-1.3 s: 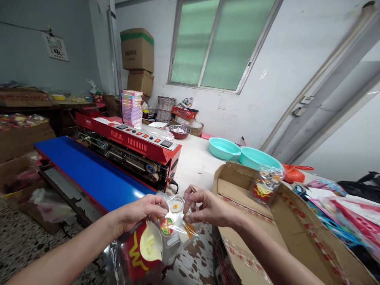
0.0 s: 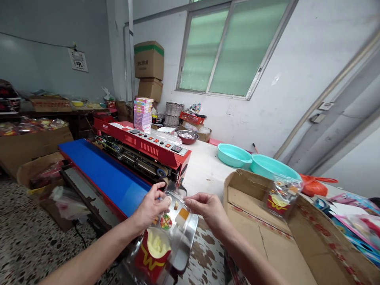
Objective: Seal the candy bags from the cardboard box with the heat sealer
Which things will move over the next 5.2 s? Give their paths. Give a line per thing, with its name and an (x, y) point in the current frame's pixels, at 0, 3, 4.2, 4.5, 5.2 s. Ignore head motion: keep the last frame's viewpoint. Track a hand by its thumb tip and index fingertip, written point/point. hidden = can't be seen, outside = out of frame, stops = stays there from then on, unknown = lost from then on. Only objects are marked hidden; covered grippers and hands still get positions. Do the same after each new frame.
clear candy bag with red fries carton: (159, 239) (62, 144) hidden hidden hidden
clear candy bag with red fries carton: (281, 197) (209, 188) (176, 267) (179, 276) (176, 269)
left hand: (172, 197)/(166, 186) (214, 192)/(202, 179) (186, 247)/(186, 235) (188, 265)/(190, 238) (186, 254)/(186, 234)
right hand: (184, 200)/(186, 203) (213, 206)/(230, 184) (206, 235)/(197, 213) (199, 231)/(197, 217) (194, 231)/(193, 215)

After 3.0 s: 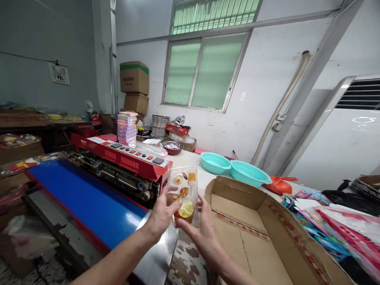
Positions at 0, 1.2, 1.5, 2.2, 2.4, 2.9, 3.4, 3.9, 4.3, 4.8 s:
clear candy bag with red fries carton: (183, 196) (146, 283) outside outside outside outside outside (154, 268) (157, 258) (157, 254)
left hand: (185, 199)/(178, 188) (158, 258)/(161, 247) (161, 279)/(166, 250) (161, 268)/(162, 247) (159, 267)/(160, 246) (157, 267)/(157, 247) (155, 270)/(156, 249) (154, 273)/(156, 249) (156, 267)/(154, 247) (153, 266)/(152, 248)
right hand: (187, 213)/(203, 190) (176, 243)/(172, 222) (172, 241)/(172, 226) (167, 241)/(170, 225) (170, 249)/(169, 227) (169, 254)/(167, 229) (170, 257)/(168, 230) (171, 260)/(167, 231) stops

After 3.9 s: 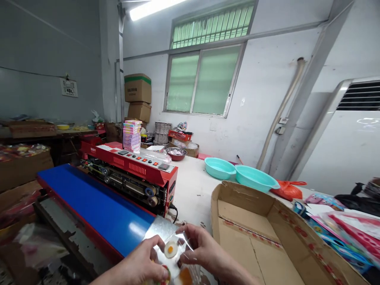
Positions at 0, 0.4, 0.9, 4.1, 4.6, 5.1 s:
clear candy bag with red fries carton: (166, 271) (169, 260) (168, 256) hidden outside outside

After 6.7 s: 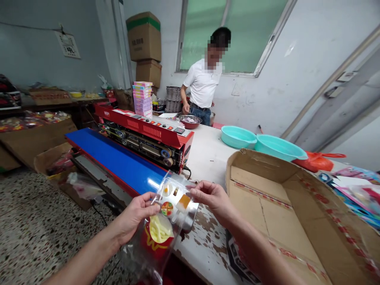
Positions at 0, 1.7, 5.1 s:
clear candy bag with red fries carton: (160, 226) (164, 210) hidden
left hand: (162, 207)/(162, 199) (171, 172)/(169, 172) unknown
right hand: (191, 189)/(196, 195) (184, 183)/(187, 186) outside

